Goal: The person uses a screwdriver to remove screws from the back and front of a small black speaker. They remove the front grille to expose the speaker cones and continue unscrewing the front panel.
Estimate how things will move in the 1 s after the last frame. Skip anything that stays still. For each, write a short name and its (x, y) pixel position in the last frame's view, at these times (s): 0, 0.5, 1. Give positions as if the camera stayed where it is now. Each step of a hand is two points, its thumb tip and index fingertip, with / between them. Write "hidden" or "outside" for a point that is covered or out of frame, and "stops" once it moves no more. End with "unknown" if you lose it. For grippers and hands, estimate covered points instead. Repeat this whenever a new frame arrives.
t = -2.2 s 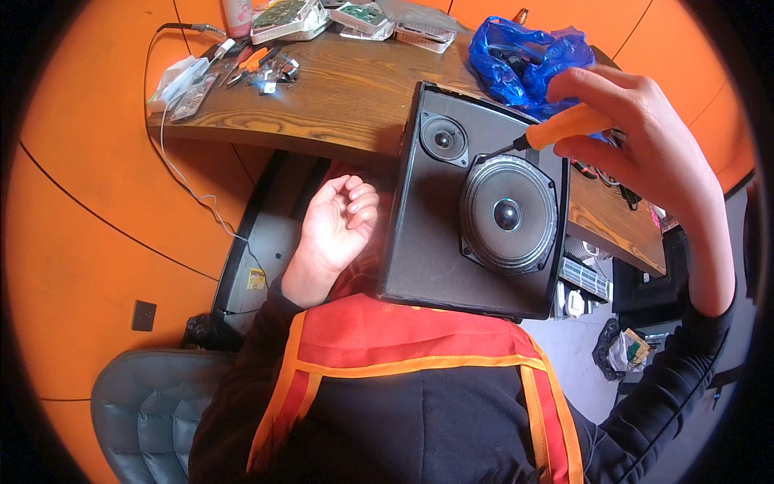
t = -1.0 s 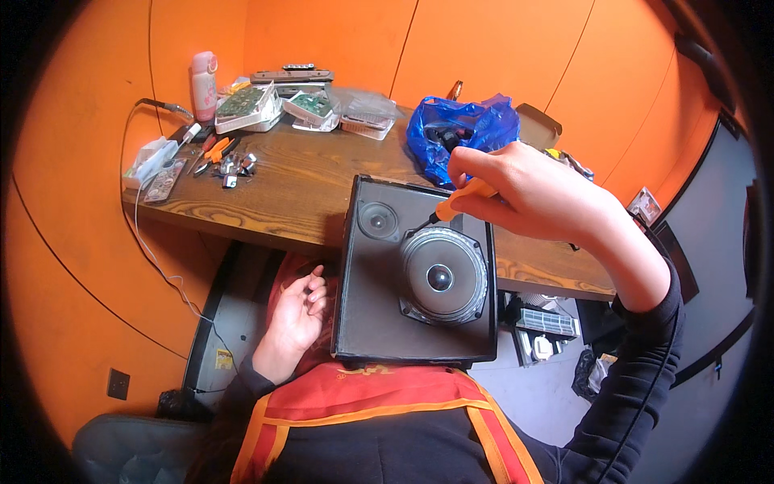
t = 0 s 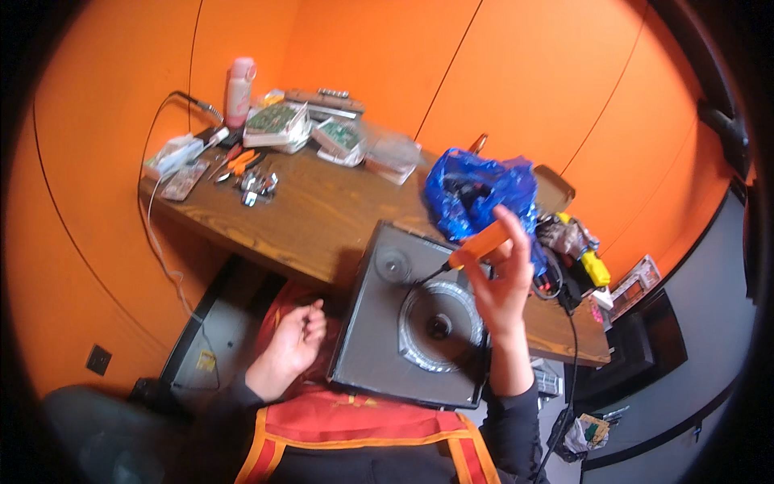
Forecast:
left hand: (312, 306)/(317, 304) (309, 249)/(322, 254) (429, 281)/(424, 273)
right hand: (458, 255)/(490, 209) (456, 237)/(480, 195) (467, 250)/(490, 206)

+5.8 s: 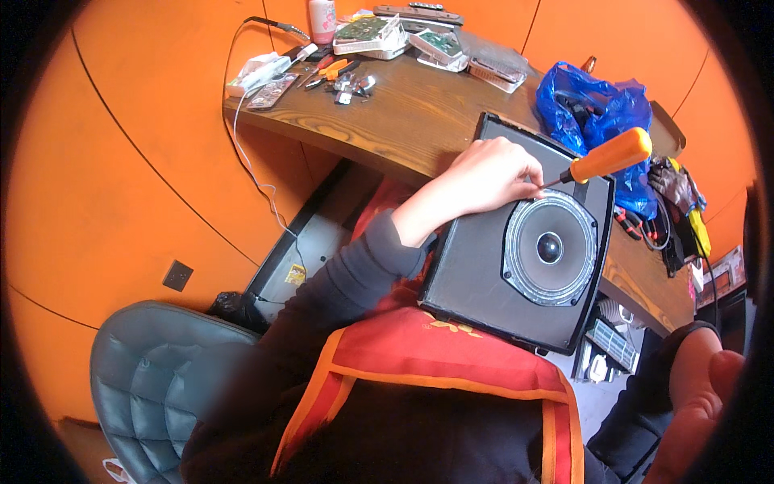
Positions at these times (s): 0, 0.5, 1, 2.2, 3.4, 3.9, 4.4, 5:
orange-handled screwdriver: (597, 162) (602, 159) (593, 161) (558, 136) (572, 146) (594, 139) (587, 156) (587, 155)
left hand: (537, 195)/(532, 185) (538, 194)/(533, 184) (532, 194)/(528, 188) (520, 179)/(522, 170) (522, 185)/(524, 175) (94, 328)/(113, 255) (154, 382)/(174, 329) (530, 193)/(533, 186)

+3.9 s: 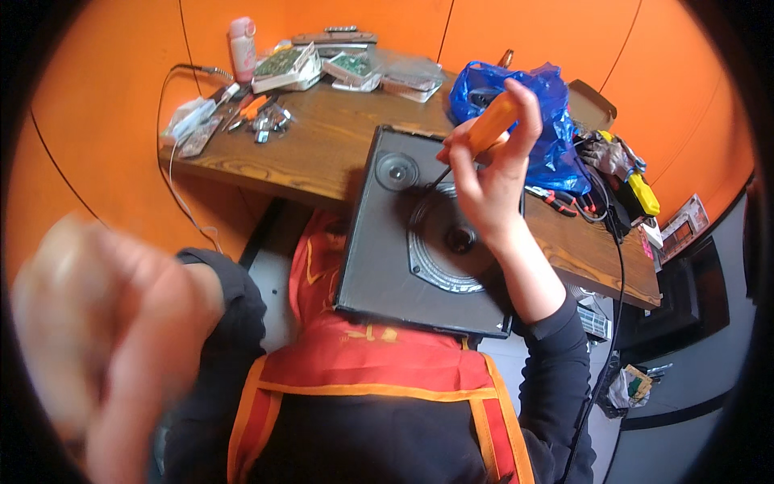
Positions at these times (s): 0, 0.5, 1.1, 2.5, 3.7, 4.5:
orange-handled screwdriver: (486, 131) (469, 150) (482, 148) (504, 176) (590, 270) (588, 270)
left hand: (71, 350)/(78, 297) (118, 398)/(126, 354) (438, 196)/(442, 188) (432, 196)/(433, 188) (415, 196)/(417, 193) (404, 195)/(421, 189)
right hand: (463, 132)/(508, 81) (446, 159)/(479, 103) (476, 166)/(498, 105) (486, 184)/(537, 134) (592, 270)/(644, 268) (572, 270)/(627, 261)

